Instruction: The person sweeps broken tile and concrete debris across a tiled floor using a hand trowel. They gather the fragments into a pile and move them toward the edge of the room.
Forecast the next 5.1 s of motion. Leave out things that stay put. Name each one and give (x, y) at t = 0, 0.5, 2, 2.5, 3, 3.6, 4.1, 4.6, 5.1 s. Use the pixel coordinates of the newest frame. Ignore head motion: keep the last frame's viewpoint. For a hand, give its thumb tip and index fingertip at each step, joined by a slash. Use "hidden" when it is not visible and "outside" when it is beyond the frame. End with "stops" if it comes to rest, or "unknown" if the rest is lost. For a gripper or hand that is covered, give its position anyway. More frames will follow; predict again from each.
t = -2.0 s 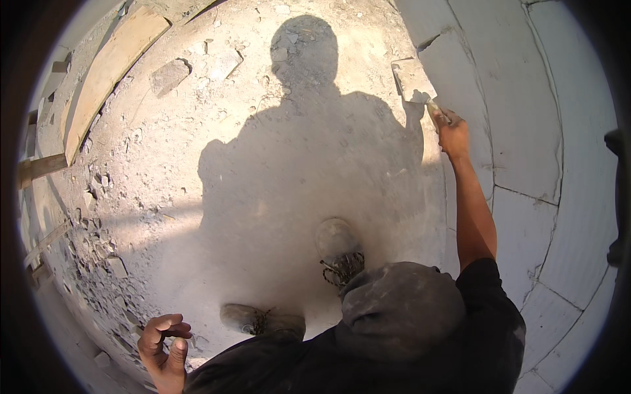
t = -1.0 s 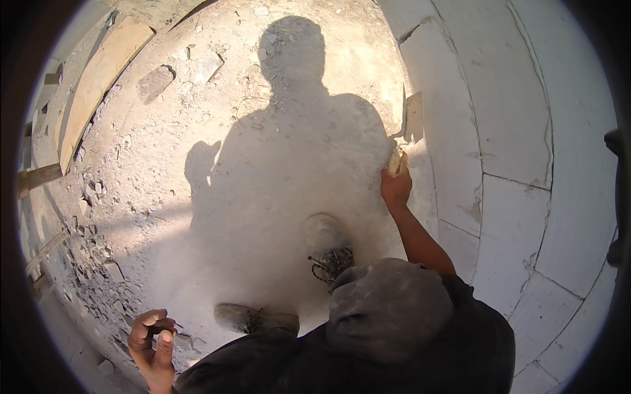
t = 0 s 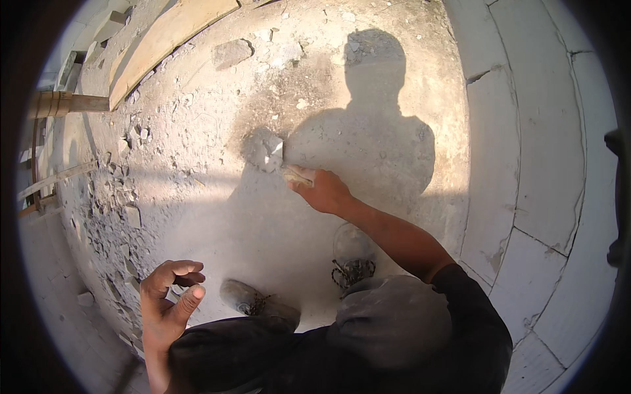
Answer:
metal trowel with wooden handle: (273, 158) (452, 33) (455, 55) (380, 27) (167, 201) (258, 110) (418, 113) (163, 228) (441, 188)
left hand: (205, 290)/(193, 269) (182, 311)/(174, 295) (186, 301)/(180, 281) (187, 333)/(175, 312) (227, 352)/(200, 324) (291, 298)/(279, 268) (346, 363)/(334, 341) (297, 345)/(290, 316) (318, 335)/(305, 314)
right hand: (295, 185)/(294, 166) (456, 53)/(465, 57) (451, 70)/(446, 80) (381, 41)/(381, 54) (197, 198)/(194, 183) (278, 140)/(288, 124) (418, 127)/(413, 129) (193, 242)/(192, 224) (434, 227)/(432, 226)

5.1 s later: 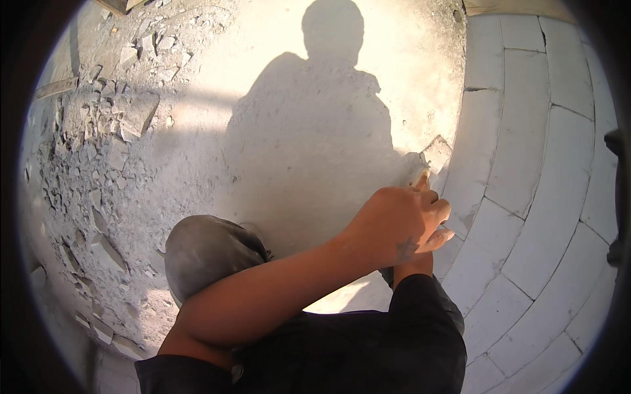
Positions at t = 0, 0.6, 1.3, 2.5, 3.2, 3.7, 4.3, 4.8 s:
metal trowel with wooden handle: (434, 160) (193, 158) (257, 176) (144, 165) (326, 9) (123, 160) (259, 32) (111, 220)
rough rectangular concrete chunk: (140, 114) (140, 114) (140, 114) (140, 114) (140, 114) (101, 165) (104, 260) (104, 260)
left hand: (442, 233)/(428, 220) (453, 230)/(432, 215) (457, 243)/(435, 224) (466, 241)/(441, 216) (322, 159)/(295, 139) (180, 129)/(187, 125) (222, 91)/(229, 89) (192, 97)/(202, 87)
right hand: (426, 188)/(421, 188) (220, 194)/(220, 170) (271, 214)/(276, 193) (187, 173)/(173, 152) (334, 30)/(334, 34) (139, 173)/(136, 152) (262, 54)/(271, 54) (142, 216)/(126, 208)

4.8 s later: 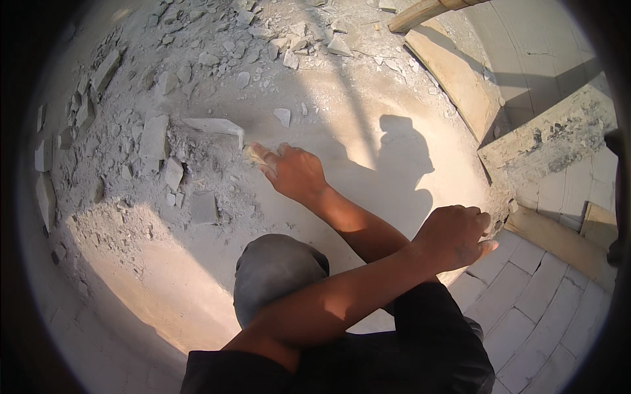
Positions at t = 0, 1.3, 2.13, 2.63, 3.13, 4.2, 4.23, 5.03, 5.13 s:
metal trowel with wooden handle: (227, 131) (536, 49) (436, 92) (463, 134) (360, 54) (395, 54) (390, 52) (432, 19) (397, 9)
left hand: (490, 246)/(477, 231) (409, 134)/(398, 129) (381, 138)/(369, 136) (370, 155)/(358, 148) (370, 164)/(359, 154) (278, 168)/(269, 170) (282, 168)/(272, 170) (269, 188)/(261, 188) (269, 188)/(262, 189)
right hand: (263, 171)/(256, 146) (535, 73)/(529, 72) (430, 120)/(434, 116) (451, 140)/(446, 141) (375, 85)/(373, 86) (403, 92)/(412, 75) (398, 92)/(406, 73) (411, 39)/(425, 34) (395, 46)/(406, 31)

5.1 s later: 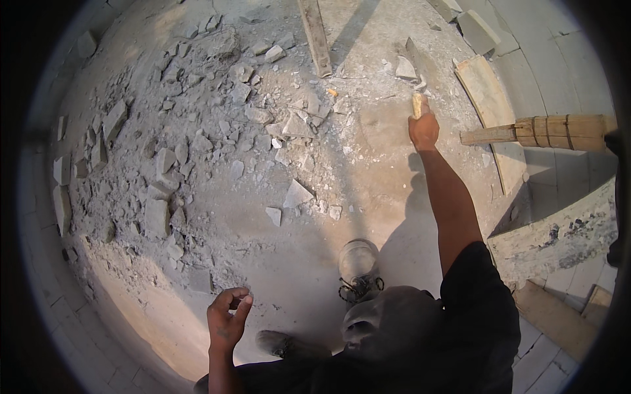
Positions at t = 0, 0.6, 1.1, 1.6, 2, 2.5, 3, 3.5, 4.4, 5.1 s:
metal trowel with wooden handle: (420, 74) (459, 116) (388, 62) (372, 131) (430, 137) (329, 127) (379, 165) (219, 127) (378, 156) (214, 167)
wedge-shaped block fragment: (405, 69) (322, 118) (322, 118) (322, 118) (322, 118) hidden hidden hidden hidden hidden
left hand: (249, 297)/(244, 293) (247, 302)/(240, 295) (250, 300)/(241, 292) (263, 300)/(253, 289) (317, 324)/(310, 309) (346, 365)/(337, 346) (342, 388)/(334, 368) (323, 378)/(319, 360) unknown
right hand: (414, 121)/(428, 102) (425, 128)/(446, 127) (393, 118)/(403, 93) (400, 177)/(401, 149) (409, 174)/(422, 161) (362, 182)/(361, 148) (369, 186)/(369, 185) (250, 176)/(255, 148) (365, 205)/(379, 191) (253, 218)/(259, 196)

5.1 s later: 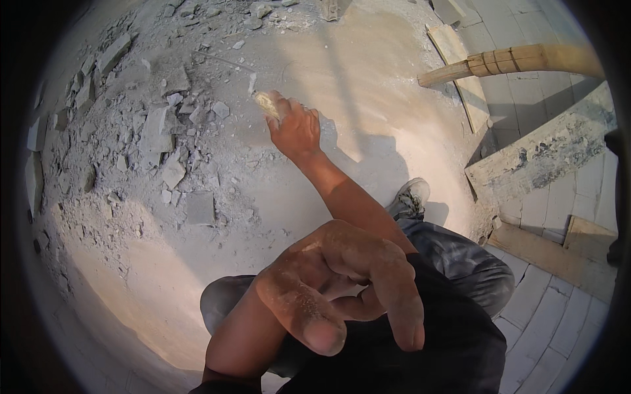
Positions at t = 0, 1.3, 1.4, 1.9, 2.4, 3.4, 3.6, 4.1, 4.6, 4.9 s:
metal trowel with wooden handle: (240, 71) (341, 127) (300, 106) (323, 209) (181, 112) (231, 242) (144, 154) (313, 254) (154, 120) (336, 208)
left hand: (296, 341)/(390, 329) (450, 331)/(467, 306) (449, 331)/(465, 306) (436, 280)/(438, 256) (392, 293)/(371, 266) (372, 313)/(352, 296) (373, 310)/(351, 294) (374, 308)/(351, 294) (364, 304)/(341, 292) (365, 304)/(342, 293)
right hand: (272, 121)/(280, 100) (324, 164)/(332, 162) (309, 159)/(316, 150) (351, 187)/(338, 175) (190, 105)/(212, 99) (244, 221)/(232, 213) (156, 146)/(162, 143) (322, 225)/(305, 224) (180, 125)/(179, 117) (348, 172)/(327, 172)

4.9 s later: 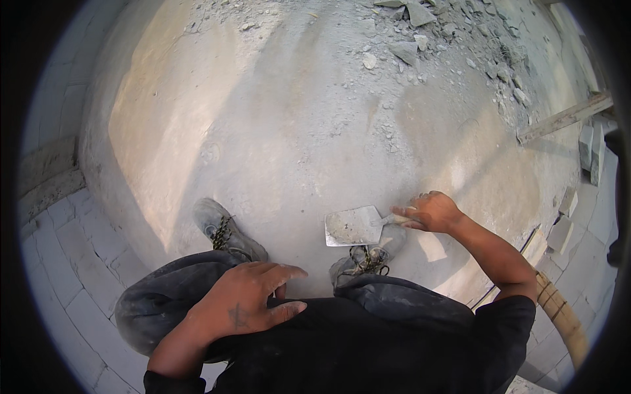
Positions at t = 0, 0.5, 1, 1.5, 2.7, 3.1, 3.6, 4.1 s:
metal trowel with wooden handle: (363, 224) (405, 8) (379, 145) (405, 101) (411, 6) (290, 205) (346, 32) (420, 48)
left hand: (302, 309)/(298, 276) (307, 299)/(301, 270) (285, 284)/(279, 258) (294, 287)/(288, 261) (297, 291)/(289, 264) (307, 295)/(301, 264) (305, 297)/(298, 268) (318, 307)/(313, 275)
right hand: (405, 218)/(395, 198) (424, 32)/(430, 29) (431, 159)/(428, 136) (450, 115)/(450, 97) (429, 31)/(432, 31) (329, 198)/(310, 185) (379, 68)/(380, 51) (434, 80)/(436, 62)

